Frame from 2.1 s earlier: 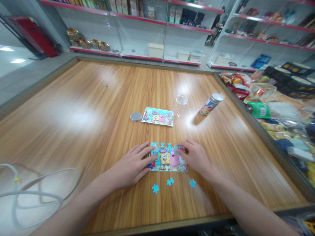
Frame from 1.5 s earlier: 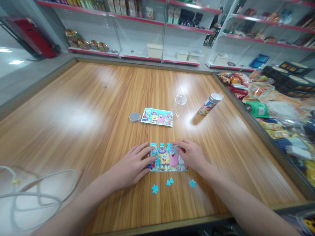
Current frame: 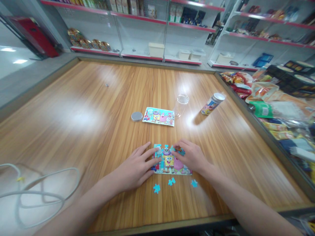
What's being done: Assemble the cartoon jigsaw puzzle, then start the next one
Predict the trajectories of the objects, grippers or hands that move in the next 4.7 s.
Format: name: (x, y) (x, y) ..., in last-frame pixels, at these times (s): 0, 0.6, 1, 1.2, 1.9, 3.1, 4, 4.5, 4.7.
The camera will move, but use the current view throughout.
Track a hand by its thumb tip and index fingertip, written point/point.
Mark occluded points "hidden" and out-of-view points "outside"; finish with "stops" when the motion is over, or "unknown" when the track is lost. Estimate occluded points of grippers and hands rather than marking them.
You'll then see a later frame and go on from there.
turquoise puzzle piece: (194, 184) (194, 184) (194, 184) (192, 183) hidden (163, 148) (161, 149) (162, 146) (161, 145)
right hand: (174, 152)/(175, 149) (176, 160)/(175, 156) (198, 185)/(196, 175) (196, 184)/(193, 178) (178, 163)/(173, 162) (166, 166)/(163, 153) (170, 162)/(163, 156) (165, 167)/(161, 151) (165, 168)/(160, 150)

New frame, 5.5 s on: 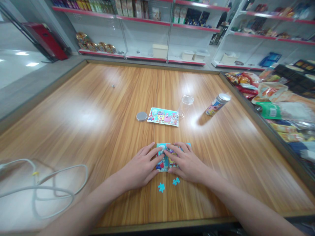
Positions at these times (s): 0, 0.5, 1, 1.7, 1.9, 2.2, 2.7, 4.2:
turquoise puzzle piece: (176, 182) (176, 182) (176, 182) (176, 182) (176, 184) (177, 184) (177, 179) (182, 188)
left hand: (158, 169)/(167, 156) (158, 169)/(165, 157) (152, 163)/(159, 152) (151, 164)/(159, 155) (150, 164)/(160, 155) (150, 165)/(160, 156) (151, 166)/(160, 156) (151, 171)/(161, 163)
right hand: (170, 169)/(165, 152) (172, 163)/(165, 147) (180, 183)/(181, 180) (179, 181)/(176, 181) (180, 181)/(178, 183) (178, 187)/(179, 183) (178, 186)/(177, 180) (180, 156)/(180, 156)

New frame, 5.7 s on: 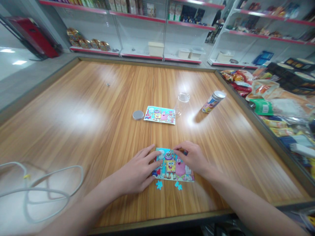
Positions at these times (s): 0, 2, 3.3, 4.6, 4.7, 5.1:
cartoon jigsaw puzzle: (173, 165) (168, 157) stops
turquoise puzzle piece: (179, 186) (179, 186) (178, 147) hidden hidden hidden
turquoise puzzle piece: (159, 185) (159, 185) (159, 185) hidden hidden (174, 148)
left hand: (153, 174)/(163, 164) (149, 166)/(158, 156) stops
right hand: (175, 151)/(174, 151) outside (179, 147)/(178, 146) (159, 196)/(161, 187) (160, 194)/(163, 186) (176, 151)/(172, 151)

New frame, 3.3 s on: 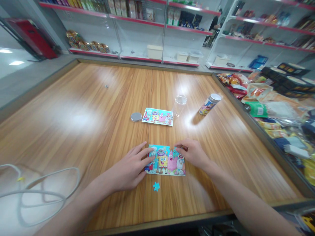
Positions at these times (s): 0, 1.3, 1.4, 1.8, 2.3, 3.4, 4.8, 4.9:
turquoise puzzle piece: (157, 187) hidden hidden (171, 150) (174, 148) (171, 147) hidden hidden
left hand: (143, 169)/(156, 160) (145, 169)/(156, 159) (145, 169)/(157, 159) (144, 169)/(157, 158) (146, 169)/(156, 159) (145, 169)/(157, 158) (157, 161)/(160, 145) (154, 160)/(157, 144)
right hand: (177, 149)/(175, 148) (156, 198)/(158, 189) (157, 196)/(160, 187) (174, 153)/(170, 153) (177, 148)/(172, 148) (175, 148)/(175, 148) (165, 163)/(160, 144) (170, 163)/(164, 145)

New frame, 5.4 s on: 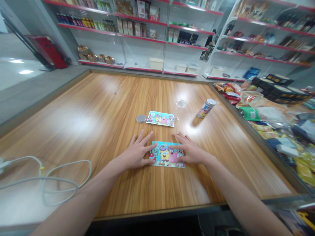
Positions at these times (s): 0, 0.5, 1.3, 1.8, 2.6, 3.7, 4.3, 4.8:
left hand: (154, 161)/(157, 145) (151, 162)/(154, 145) (150, 165)/(153, 145) (149, 169)/(151, 144) stops
right hand: (179, 161)/(170, 148) (179, 162)/(171, 148) (179, 167)/(174, 148) (181, 174)/(176, 147) (181, 169)/(177, 148) stops

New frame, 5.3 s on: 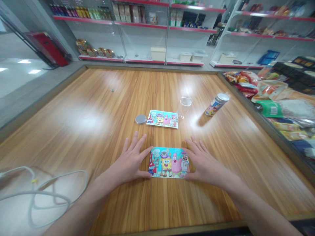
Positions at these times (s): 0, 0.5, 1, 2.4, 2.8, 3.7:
cartoon jigsaw puzzle: (169, 162) (168, 158) (169, 154) (169, 155) (169, 155) (174, 156)
clear plastic jar: (184, 108) (184, 108) (184, 108) (174, 117) (168, 121) (154, 113)
left hand: (150, 174)/(152, 147) (150, 170)/(152, 143) (151, 165)/(153, 140) (169, 132)/(168, 119) (167, 130)/(164, 120) (159, 120)/(153, 116)
right hand: (186, 175)/(180, 151) (185, 170)/(181, 146) (182, 155)/(182, 134) (174, 126)/(177, 118) (167, 136)/(166, 123) (160, 150)/(164, 131)

